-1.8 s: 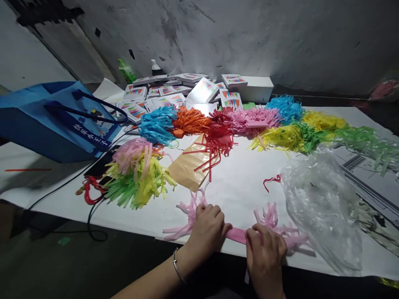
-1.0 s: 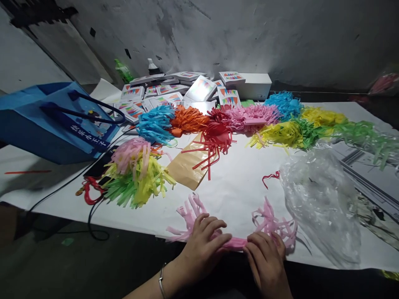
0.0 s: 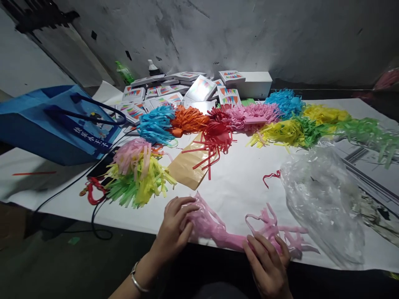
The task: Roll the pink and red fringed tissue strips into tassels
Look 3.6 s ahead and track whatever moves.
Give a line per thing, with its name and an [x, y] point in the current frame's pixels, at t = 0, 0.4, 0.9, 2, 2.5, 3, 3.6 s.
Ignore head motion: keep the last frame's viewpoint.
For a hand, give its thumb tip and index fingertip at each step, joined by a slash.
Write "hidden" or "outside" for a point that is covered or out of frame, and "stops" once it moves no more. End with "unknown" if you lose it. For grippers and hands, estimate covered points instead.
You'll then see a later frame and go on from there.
pink fringed tissue strip: [231, 240] [232, 239] [238, 243] [235, 239] [235, 245] [236, 245] [234, 276]
left hand: [191, 220]/[203, 211] [209, 225]/[216, 229] [232, 244]/[232, 240] [222, 233]/[223, 240] [227, 243]/[229, 247] [224, 240]/[226, 245] [229, 265]/[237, 268]
right hand: [255, 255]/[243, 244] [254, 257]/[241, 245] [253, 256]/[242, 246] [252, 238]/[249, 244] [248, 252]/[241, 251] [249, 242]/[244, 245] [254, 276]/[242, 269]

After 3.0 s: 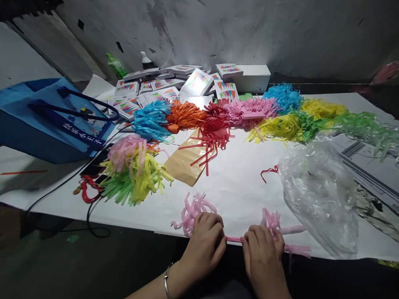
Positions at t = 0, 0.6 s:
pink fringed tissue strip: [233, 239] [232, 269]
left hand: [221, 235]/[223, 240] [226, 259]/[234, 262]
right hand: [246, 236]/[242, 240] [251, 269]/[239, 263]

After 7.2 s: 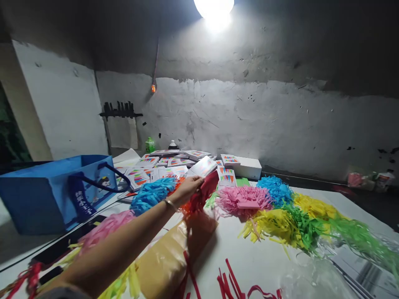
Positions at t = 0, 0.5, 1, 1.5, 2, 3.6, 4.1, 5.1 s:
stack of red fringed tissue: [204, 189] outside outside outside outside [211, 199] stops
left hand: [208, 180]/[208, 183] [194, 297]/[199, 289] outside outside outside outside outside outside

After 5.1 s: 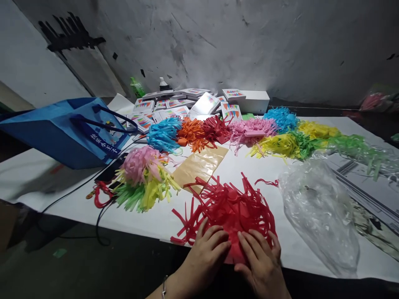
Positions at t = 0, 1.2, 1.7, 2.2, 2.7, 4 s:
left hand: [225, 250]/[233, 246] [222, 245]/[228, 249] [220, 241]/[223, 247] [220, 222]/[218, 228] [227, 250]/[230, 246] [222, 244]/[223, 249]
right hand: [238, 260]/[241, 234] [289, 263]/[287, 240] [251, 247]/[246, 245] [247, 225]/[247, 217] [245, 263]/[235, 254] [248, 251]/[243, 253]

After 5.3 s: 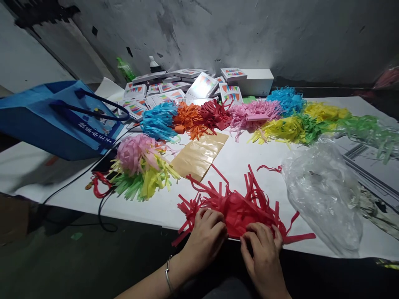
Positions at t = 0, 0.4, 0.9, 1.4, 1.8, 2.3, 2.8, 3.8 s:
red fringed tissue sheet: [236, 218] [237, 219] [236, 217] [236, 210] [234, 199] [238, 207] [258, 258] outside
left hand: [225, 230]/[226, 234] [228, 233]/[229, 237] [224, 228]/[230, 230] [227, 216]/[231, 220] [208, 189]/[212, 192] [224, 218]/[231, 222] [260, 285]/[252, 269] outside
right hand: [247, 236]/[243, 237] [244, 241]/[239, 236] [248, 236]/[242, 230] [248, 227]/[239, 221] [251, 217]/[246, 216] [255, 225]/[242, 210] [298, 287]/[264, 248] outside

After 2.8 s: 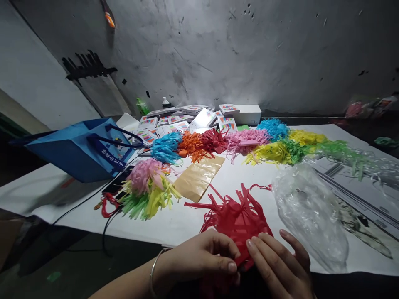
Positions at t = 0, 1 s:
red fringed tissue sheet: [242, 253] outside
left hand: [240, 269]/[239, 267] outside
right hand: [269, 271]/[247, 247] outside

